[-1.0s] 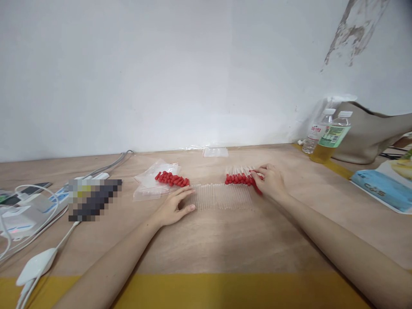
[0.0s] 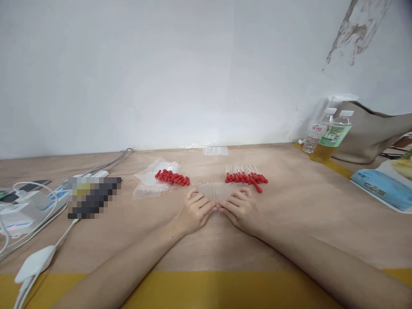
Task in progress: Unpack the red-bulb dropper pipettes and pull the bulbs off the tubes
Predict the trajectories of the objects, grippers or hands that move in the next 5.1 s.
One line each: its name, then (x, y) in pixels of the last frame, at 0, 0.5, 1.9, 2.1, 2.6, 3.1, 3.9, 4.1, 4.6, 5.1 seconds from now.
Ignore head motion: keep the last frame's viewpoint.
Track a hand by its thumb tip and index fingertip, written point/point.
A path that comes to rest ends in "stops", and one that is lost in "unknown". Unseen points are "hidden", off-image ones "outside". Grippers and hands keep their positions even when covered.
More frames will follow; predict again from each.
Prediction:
red rubber bulb: (220, 206) hidden (259, 189) (259, 189) (259, 189) (259, 189) hidden hidden hidden hidden
clear pipette tube: (214, 206) (216, 210) (192, 197) (193, 198) hidden hidden hidden hidden hidden hidden
red rubber bulb: hidden hidden hidden hidden hidden (249, 172) (222, 204) hidden hidden hidden
clear pipette tube: hidden hidden hidden hidden hidden (243, 169) (212, 205) (215, 203) (216, 210) (212, 206)
left hand: (213, 208)/(216, 206) (211, 210)/(212, 212) (192, 196)/(194, 196) (193, 196)/(194, 195) (189, 191)/(191, 189) (193, 193)/(195, 190) (211, 206)/(211, 205) (214, 208)/(214, 207) (212, 211)/(211, 214) (202, 206)/(201, 211)
right hand: (222, 209)/(219, 205) (227, 210)/(221, 208) (261, 185)/(262, 188) (262, 183)/(262, 186) (254, 176)/(254, 176) (248, 174)/(246, 175) (228, 211)/(221, 199) (222, 211)/(216, 203) (225, 213)/(218, 210) (239, 209)/(227, 206)

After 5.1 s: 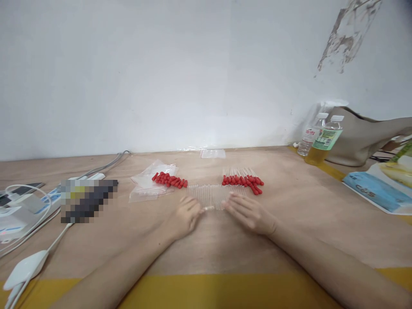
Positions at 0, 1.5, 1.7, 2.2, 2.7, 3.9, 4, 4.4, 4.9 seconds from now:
red rubber bulb: hidden hidden hidden (225, 189) (218, 208) (262, 186) (264, 185) (267, 185) (258, 190)
clear pipette tube: hidden hidden hidden (214, 184) (212, 207) (190, 189) (188, 186) (186, 193) (188, 198)
left hand: (199, 208)/(198, 214) (193, 210)/(194, 193) (189, 210)/(190, 187) (196, 196)/(200, 184) (209, 209)/(209, 207) (185, 195)/(189, 194) (182, 193)/(188, 190) (184, 191)/(188, 189) (194, 204)/(195, 194)
right hand: (235, 211)/(223, 208) (253, 181)/(253, 179) (251, 178)/(252, 180) (232, 192)/(228, 190) (216, 215)/(213, 204) (248, 187)/(244, 182) (253, 182)/(250, 179) (269, 189)/(269, 186) (258, 190)/(265, 190)

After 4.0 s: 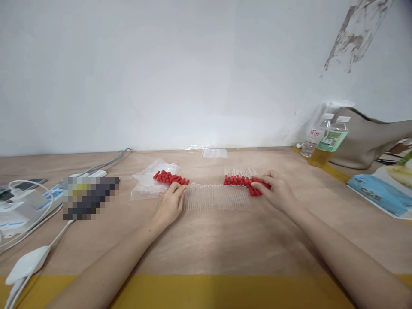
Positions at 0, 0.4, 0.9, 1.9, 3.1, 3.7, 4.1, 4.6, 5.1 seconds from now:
red rubber bulb: (267, 185) (269, 186) (260, 190) hidden hidden hidden hidden hidden hidden
clear pipette tube: (189, 185) (187, 192) (189, 197) hidden hidden hidden hidden hidden hidden
red rubber bulb: hidden hidden hidden (261, 173) hidden hidden (264, 177) (264, 189) hidden
clear pipette tube: hidden hidden hidden (255, 169) (215, 211) (193, 188) (192, 186) (192, 197) hidden
left hand: (184, 192)/(189, 189) (185, 190)/(189, 188) (195, 203)/(196, 193) (192, 197)/(195, 188) (210, 212)/(209, 213) (189, 194)/(194, 191) (188, 191)/(192, 192) (199, 198)/(198, 194) (192, 195)/(194, 189)
right hand: (255, 183)/(252, 179) (271, 190)/(272, 186) (260, 190)/(267, 191) (262, 174)/(260, 178) (221, 212)/(219, 210) (248, 189)/(242, 184) (267, 179)/(267, 174) (260, 186)/(263, 185) (258, 178)/(260, 182)

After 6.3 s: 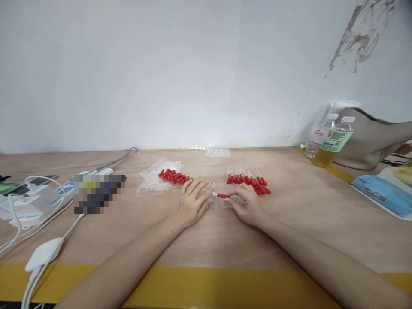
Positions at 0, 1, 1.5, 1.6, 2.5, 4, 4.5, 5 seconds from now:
red rubber bulb: (223, 196) (221, 212) (240, 202) (243, 200) (266, 187) hidden hidden hidden
clear pipette tube: (213, 194) (217, 212) (193, 190) (195, 180) (195, 195) hidden hidden hidden
red rubber bulb: hidden hidden hidden hidden hidden (224, 198) (224, 207) (252, 188)
clear pipette tube: hidden hidden hidden hidden hidden (214, 198) (218, 207) (197, 192)
left hand: (209, 198)/(214, 188) (214, 210)/(213, 213) (195, 191)/(198, 195) (190, 186)/(196, 183) (203, 194)/(202, 191) (209, 197)/(213, 195) (214, 206)/(213, 207) (194, 194)/(195, 196)
right hand: (228, 197)/(227, 197) (227, 210)/(219, 209) (246, 190)/(240, 185) (257, 177)/(253, 172) (264, 182)/(265, 186) (229, 200)/(225, 197) (226, 209)/(223, 207) (246, 195)/(239, 193)

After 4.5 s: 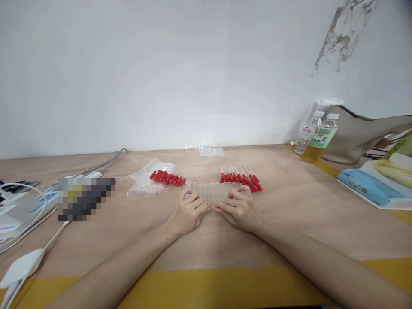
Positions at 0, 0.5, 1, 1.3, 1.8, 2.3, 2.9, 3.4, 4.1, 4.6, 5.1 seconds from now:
red rubber bulb: (217, 207) (245, 186) (268, 170) (262, 177) (260, 185) (260, 186) hidden hidden hidden hidden hidden
clear pipette tube: (212, 207) (190, 193) (183, 184) (185, 193) (184, 193) hidden hidden hidden hidden hidden hidden
red rubber bulb: hidden hidden hidden hidden hidden hidden (257, 173) (218, 198) (218, 207) (243, 186) (261, 171)
clear pipette tube: hidden hidden hidden hidden hidden hidden (251, 166) (209, 198) (212, 205) (213, 207) (194, 180)
left hand: (207, 206)/(207, 208) (187, 195)/(188, 197) (179, 190)/(183, 188) (185, 194)/(185, 191) (185, 191)/(185, 193) (183, 188)/(183, 191) (183, 187)/(184, 185) (203, 197)/(208, 193) (205, 205)/(208, 206) (202, 207)/(204, 209) (188, 189)/(194, 180)
right hand: (219, 209)/(216, 206) (239, 193)/(232, 192) (267, 173)/(265, 170) (264, 178)/(266, 178) (261, 185)/(265, 186) (261, 179)/(264, 182) (254, 170)/(256, 176) (223, 200)/(226, 200) (219, 206)/(217, 205) (229, 205)/(219, 207) (264, 173)/(264, 167)

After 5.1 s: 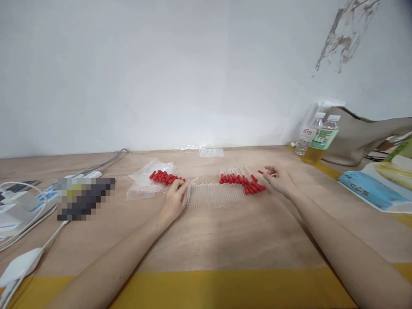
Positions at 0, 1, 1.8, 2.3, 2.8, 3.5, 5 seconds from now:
red rubber bulb: (261, 173) (261, 184) hidden hidden hidden hidden hidden
clear pipette tube: (192, 181) (192, 197) hidden hidden hidden hidden hidden
red rubber bulb: hidden hidden hidden (254, 169) (219, 202) (215, 211) hidden
clear pipette tube: hidden hidden hidden (250, 162) (210, 202) (210, 209) (212, 213)
left hand: (186, 189)/(193, 181) (196, 198)/(199, 196) (192, 197)/(193, 192) (186, 194)/(190, 188) (203, 203)/(209, 198) (206, 209)/(205, 213) (208, 213)/(209, 215)
right hand: (264, 174)/(263, 168) (262, 183)/(264, 183) (247, 177)/(255, 180) (248, 165)/(250, 170) (221, 203)/(218, 201) (217, 210)/(215, 206) (224, 214)/(215, 210)

